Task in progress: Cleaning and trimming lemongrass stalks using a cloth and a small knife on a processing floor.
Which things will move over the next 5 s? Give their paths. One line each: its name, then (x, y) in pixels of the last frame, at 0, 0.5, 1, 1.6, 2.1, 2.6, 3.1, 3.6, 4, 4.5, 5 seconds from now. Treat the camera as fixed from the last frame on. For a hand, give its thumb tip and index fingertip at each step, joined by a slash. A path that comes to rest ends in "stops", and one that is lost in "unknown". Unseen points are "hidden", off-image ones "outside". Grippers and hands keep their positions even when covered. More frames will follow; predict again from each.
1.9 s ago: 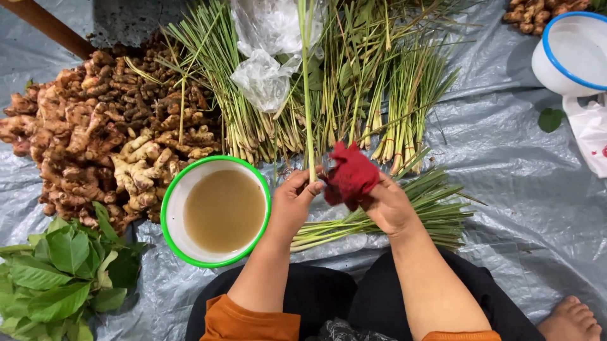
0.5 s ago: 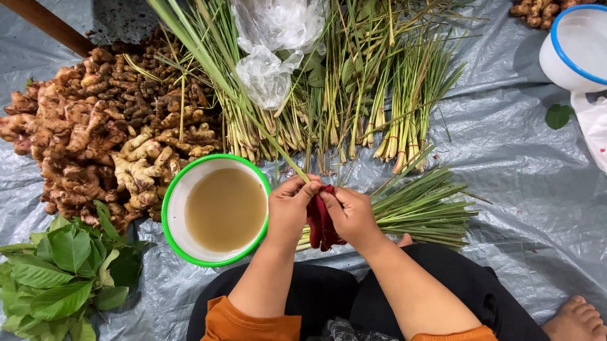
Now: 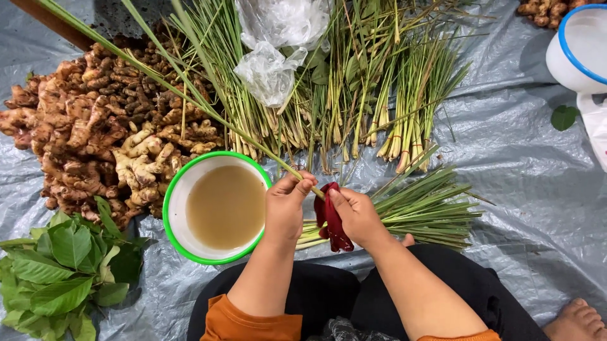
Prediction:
red cloth: (331, 220) (324, 226) (329, 225) (349, 201) (357, 192) (355, 196) (350, 188) (373, 182) (344, 190) (346, 192) (392, 172)
long lemongrass stalk: (194, 102) (225, 102) (288, 120) (372, 90) (396, 97) (358, 91) (420, 107) (440, 114) (416, 107) (423, 111) (450, 119)
left hand: (311, 178)/(311, 175) (297, 176)/(300, 175) (314, 178)/(319, 175) (341, 201)/(338, 199) (346, 196)/(341, 189) (335, 192)/(338, 188) (351, 208)/(344, 196) (353, 219)/(348, 210) (349, 209)/(335, 208) (347, 206)/(336, 206) (352, 213)/(349, 214)
right hand: (327, 191)/(321, 216) (324, 201)/(321, 217) (323, 217)/(321, 206) (358, 177)/(355, 183) (361, 176)/(362, 180) (352, 181)/(357, 173) (350, 194)/(357, 179) (380, 170)/(385, 170) (344, 193)/(350, 190) (352, 183)/(356, 182) (394, 157)/(393, 158)

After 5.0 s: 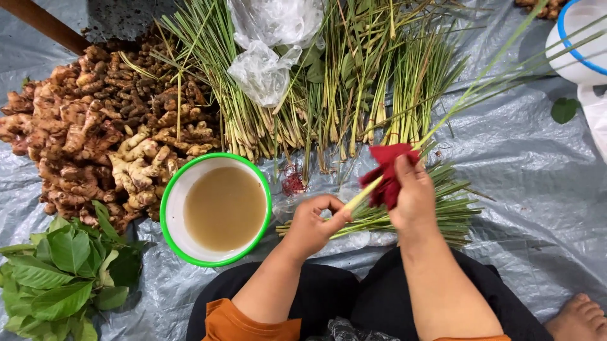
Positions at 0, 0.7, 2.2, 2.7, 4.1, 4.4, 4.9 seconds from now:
red cloth: (389, 172) (393, 175) (388, 169) (371, 179) (368, 179) (364, 189) (372, 186)
long lemongrass stalk: (446, 118) (449, 121) (446, 127) (429, 129) (429, 128) (417, 126) (419, 133)
left hand: (348, 214)/(346, 215) (351, 217)/(339, 214) (348, 225)/(344, 199) (345, 221)/(342, 213) stops
right hand: (390, 157)/(389, 158) (398, 158)/(395, 161) (406, 153)/(403, 160) (375, 165)/(374, 176) (369, 176)/(378, 176) (367, 177)/(371, 180) (388, 170)/(382, 179)

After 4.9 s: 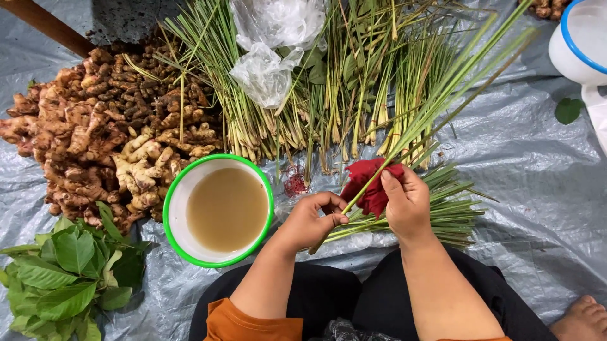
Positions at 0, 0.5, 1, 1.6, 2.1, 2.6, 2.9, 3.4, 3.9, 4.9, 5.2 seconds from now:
red cloth: (371, 185) (398, 172) (466, 157) (382, 158) (360, 183) (372, 178) (377, 175) (398, 168) (429, 161) (475, 154) (423, 159)
long lemongrass stalk: (417, 131) (439, 142) (405, 162) (326, 120) (395, 128) (399, 137) (406, 138) (412, 149) (407, 161) (361, 124) (363, 119)
left hand: (347, 221)/(344, 209) (345, 219)/(342, 208) (311, 197)/(316, 193) (319, 187)/(325, 180) (339, 209)/(349, 204) (338, 212)/(350, 211) (338, 215)/(349, 215) (337, 214)/(347, 214) (328, 213)/(339, 213) (312, 201)/(319, 196) (320, 203)/(320, 195)
right hand: (387, 168)/(380, 178) (416, 159)/(407, 161) (507, 152)/(503, 146) (411, 145)/(402, 150) (361, 167)/(366, 167) (377, 160)/(380, 166) (385, 155)/(385, 166) (418, 144)/(409, 154) (462, 143)/(452, 144) (532, 157)/(504, 136) (441, 146)/(439, 140)

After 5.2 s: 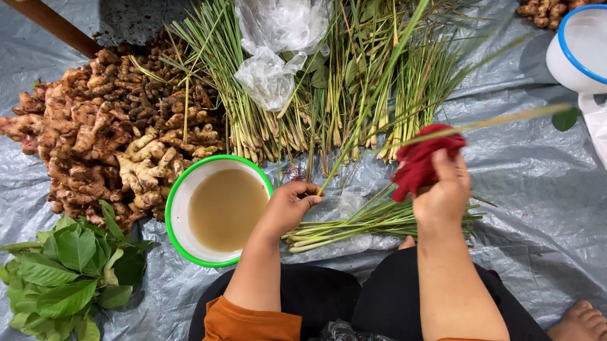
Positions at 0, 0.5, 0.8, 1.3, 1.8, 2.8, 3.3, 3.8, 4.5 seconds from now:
red cloth: (424, 159) (376, 174) (382, 173) (480, 159) (552, 200) (358, 164) (333, 167) (327, 175) (347, 169)
long lemongrass stalk: (365, 118) (392, 131) (409, 148) (377, 132) (414, 197) (383, 210) stops
left hand: (321, 202)/(321, 193) (329, 212)/(329, 204) (330, 220)/(334, 213) (325, 207)/(329, 203) (343, 223)/(345, 217) (336, 196)/(331, 175) (307, 168)/(308, 175) (330, 196)/(325, 172) (330, 190)/(333, 183)
right hand: (443, 146)/(440, 141) (378, 169)/(382, 156) (384, 168)/(395, 157) (509, 153)/(513, 145) outside (384, 158)/(376, 139) (349, 173)/(358, 155) (348, 180)/(340, 172) (366, 158)/(373, 154)

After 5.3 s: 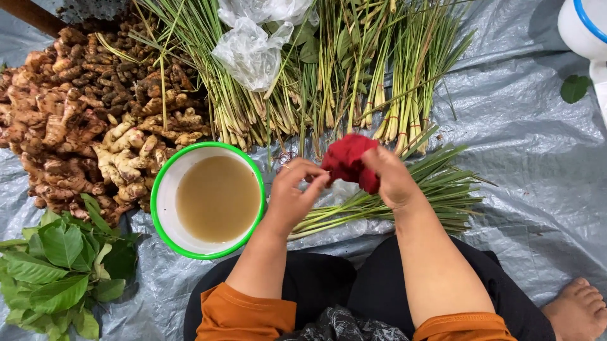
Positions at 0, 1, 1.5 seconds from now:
red cloth: (351, 161) (342, 178) (324, 174)
left hand: (330, 179)/(328, 179) (338, 186)/(331, 170) (309, 172)/(310, 171)
right hand: (368, 148)/(346, 149) (341, 172)/(337, 166) (353, 169)/(348, 162)

